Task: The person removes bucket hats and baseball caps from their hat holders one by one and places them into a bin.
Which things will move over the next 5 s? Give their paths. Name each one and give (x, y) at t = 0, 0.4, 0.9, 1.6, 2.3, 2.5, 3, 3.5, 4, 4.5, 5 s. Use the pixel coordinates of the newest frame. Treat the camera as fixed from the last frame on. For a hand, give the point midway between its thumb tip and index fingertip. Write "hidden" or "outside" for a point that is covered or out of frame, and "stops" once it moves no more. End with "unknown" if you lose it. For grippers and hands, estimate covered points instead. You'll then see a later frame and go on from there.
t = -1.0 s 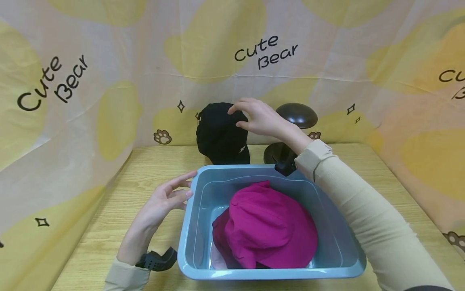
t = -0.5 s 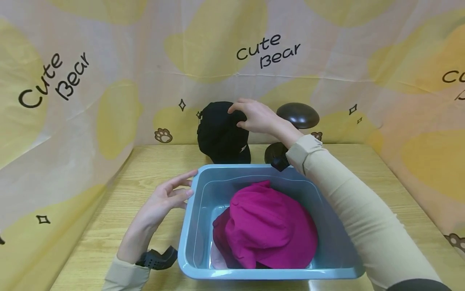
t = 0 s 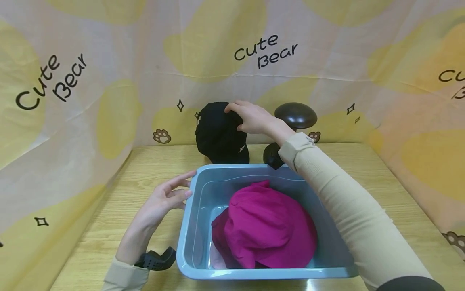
black baseball cap: (221, 133) (221, 133) (222, 132) (223, 132) (224, 131) (223, 130) (219, 128) (224, 123) (224, 121) (229, 121) (236, 120)
right hand: (229, 119) (230, 116) (231, 115) (233, 116) (229, 105) (228, 101) (224, 95) (230, 86) (236, 81) (246, 79) (258, 76)

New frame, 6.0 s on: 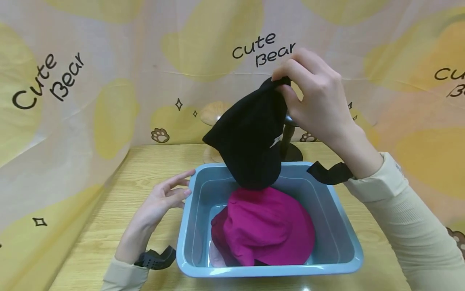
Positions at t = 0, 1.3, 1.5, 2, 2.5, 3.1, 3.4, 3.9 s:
black baseball cap: (250, 135) (288, 174) (292, 186) (301, 201) (293, 215) (281, 228) (278, 226) hidden
right hand: (278, 76) (313, 131) (321, 139) (326, 160) (311, 181) (277, 203) (274, 205) unknown

